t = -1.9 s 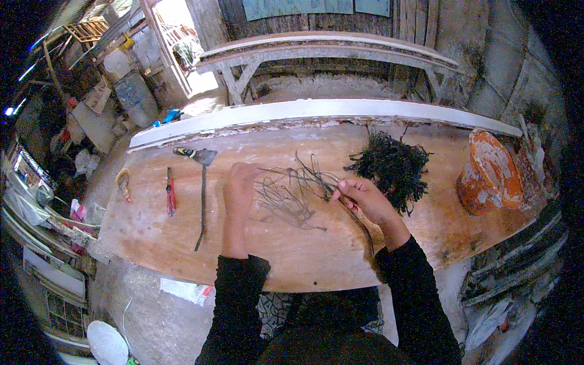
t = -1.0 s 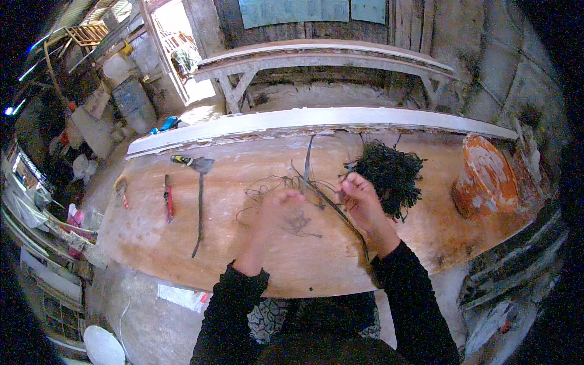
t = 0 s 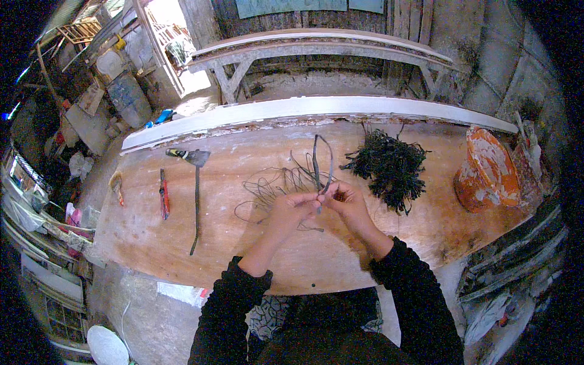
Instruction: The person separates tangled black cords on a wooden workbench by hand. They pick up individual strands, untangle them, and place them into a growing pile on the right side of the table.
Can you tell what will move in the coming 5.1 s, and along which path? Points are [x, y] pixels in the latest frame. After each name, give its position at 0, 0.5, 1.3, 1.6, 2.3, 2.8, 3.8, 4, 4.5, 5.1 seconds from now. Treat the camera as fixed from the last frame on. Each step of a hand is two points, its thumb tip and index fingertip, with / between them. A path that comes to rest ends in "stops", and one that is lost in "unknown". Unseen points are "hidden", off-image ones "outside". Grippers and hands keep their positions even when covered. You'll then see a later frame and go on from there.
thin black cord loop: [318, 164] [306, 173] [290, 174] [294, 172] [321, 176] [320, 196] [315, 200] [316, 200] [319, 202] [316, 207]
left hand: [317, 202]/[319, 196] [307, 195]/[310, 191] [305, 194]/[303, 196] [310, 198]/[305, 197] [314, 199]/[307, 194] [318, 209]/[315, 198] [314, 205]/[302, 183] [312, 202]/[301, 183] [313, 203]/[314, 198] [315, 205]/[315, 203]
right hand: [322, 198]/[326, 199] [320, 208]/[314, 199] [319, 201]/[315, 201] [324, 199]/[323, 198] [325, 209]/[324, 203] [324, 198]/[326, 197] [322, 204]/[325, 202] [318, 201]/[319, 203] [324, 201]/[324, 202] [320, 205]/[326, 201]

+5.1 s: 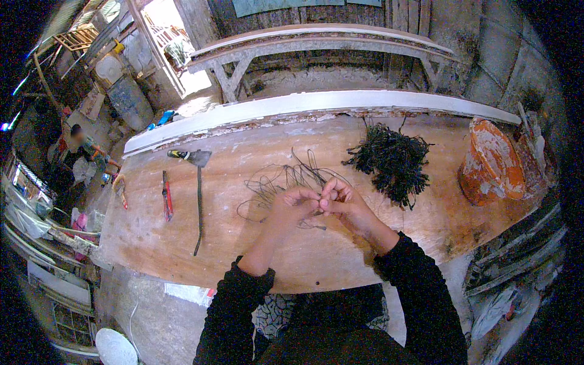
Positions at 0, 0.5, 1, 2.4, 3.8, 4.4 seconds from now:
thin black cord loop: [318, 204] [310, 203] [331, 185] [306, 184] [304, 190] [343, 198]
left hand: [317, 202]/[317, 200] [301, 188]/[299, 187] [321, 203]/[316, 182] [281, 181]/[277, 178] [277, 178]/[275, 176] [334, 231]/[330, 225]
right hand: [322, 202]/[328, 198] [315, 211]/[318, 202] [335, 183]/[337, 182] [334, 191]/[334, 188] [325, 208]/[325, 205] [347, 176]/[344, 173]

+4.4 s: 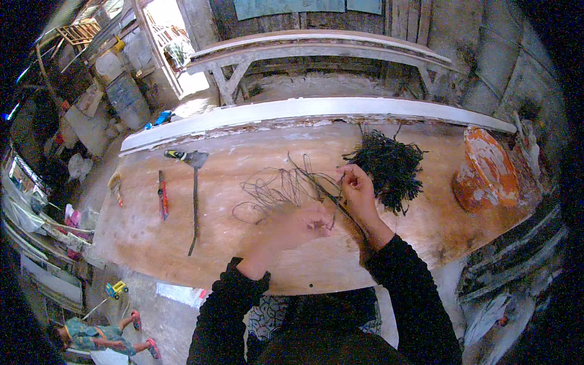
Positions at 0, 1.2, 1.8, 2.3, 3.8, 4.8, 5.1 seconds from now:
thin black cord loop: [337, 203] [336, 202] [310, 182] [289, 207] [288, 206] [318, 183] [289, 199]
left hand: [328, 234]/[324, 228] [318, 218]/[317, 217] [288, 187]/[285, 187] [276, 183]/[278, 182] [277, 183]/[277, 182] [298, 194]/[296, 192] [276, 181]/[274, 180]
right hand: [342, 180]/[339, 178] [336, 186]/[337, 183] [336, 182]/[336, 176] [304, 237]/[299, 230] [304, 238]/[298, 233] [337, 179]/[339, 177] [311, 228]/[305, 223]

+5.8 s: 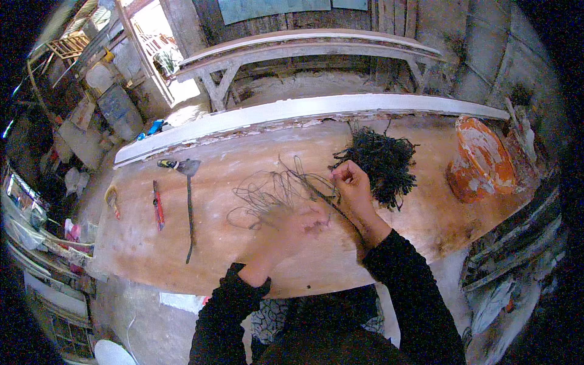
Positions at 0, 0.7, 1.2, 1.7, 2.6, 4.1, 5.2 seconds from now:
thin black cord loop: [330, 199] [292, 189] [287, 210] [325, 194] [302, 181] [263, 194] hidden
flat black cord strip: [326, 201] [326, 201] [326, 201] [326, 201] [326, 201] [325, 197] [282, 185]
left hand: [323, 226]/[322, 224] [268, 185]/[268, 183] [273, 187]/[272, 185] [316, 218]/[314, 219] [278, 185]/[280, 186] [250, 177]/[246, 170] [240, 183]/[244, 160]
right hand: [331, 178]/[335, 179] [316, 199]/[318, 195] [302, 237]/[299, 233] [329, 178]/[329, 177] [328, 181]/[331, 182] [327, 203]/[334, 197] [322, 190]/[326, 198]

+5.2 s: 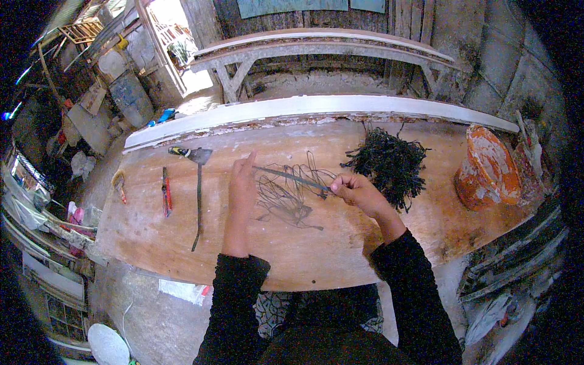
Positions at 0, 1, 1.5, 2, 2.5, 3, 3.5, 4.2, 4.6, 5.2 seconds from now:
flat black cord strip: [294, 178] [330, 162] [333, 140] [324, 152] [327, 157] [299, 178] [299, 168] [293, 162] [278, 168] [285, 167]
left hand: [251, 174]/[256, 152] [281, 186]/[283, 181] [303, 189]/[303, 187] [316, 200]/[319, 194] [319, 203]/[324, 193] [313, 195]/[315, 200] [312, 195]/[315, 202] [306, 189]/[310, 195] stops
right hand: [333, 186]/[336, 194] [394, 147]/[387, 136] [377, 154]/[374, 149] [324, 193]/[323, 193] [322, 194]/[325, 193] [321, 197]/[324, 195] [319, 199]/[320, 199] [317, 211]/[312, 201] [325, 193]/[323, 190] [318, 200]/[316, 202]

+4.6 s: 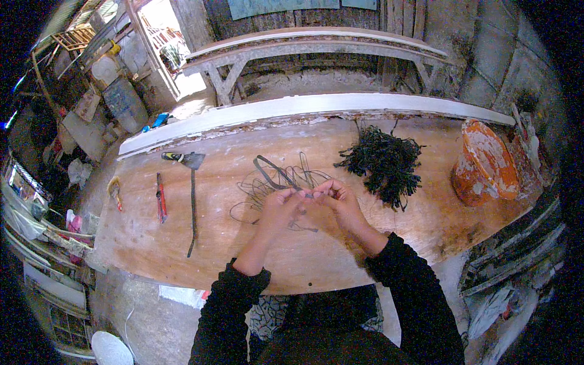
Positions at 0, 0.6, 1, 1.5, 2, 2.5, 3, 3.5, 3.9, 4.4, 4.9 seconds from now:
flat black cord strip: [270, 171] [276, 170] [279, 170] [322, 163] [324, 167] [329, 163] [324, 171] [310, 190] [309, 196] [310, 197] [311, 214]
left hand: [302, 192]/[306, 195] [301, 191]/[305, 194] [301, 194]/[301, 195] [304, 195]/[302, 193] [304, 195]/[303, 194] [305, 197]/[305, 194] [305, 199]/[305, 195] [307, 204]/[303, 193] [306, 204]/[301, 193] [305, 197]/[295, 188] [305, 199]/[305, 194]
right hand: [318, 194]/[316, 192] [311, 201]/[309, 204] [312, 205]/[311, 205] [316, 198]/[312, 195] [316, 197]/[313, 196] [321, 207]/[319, 202] [317, 205]/[315, 198] [317, 194]/[318, 193] [316, 199]/[314, 195] stops

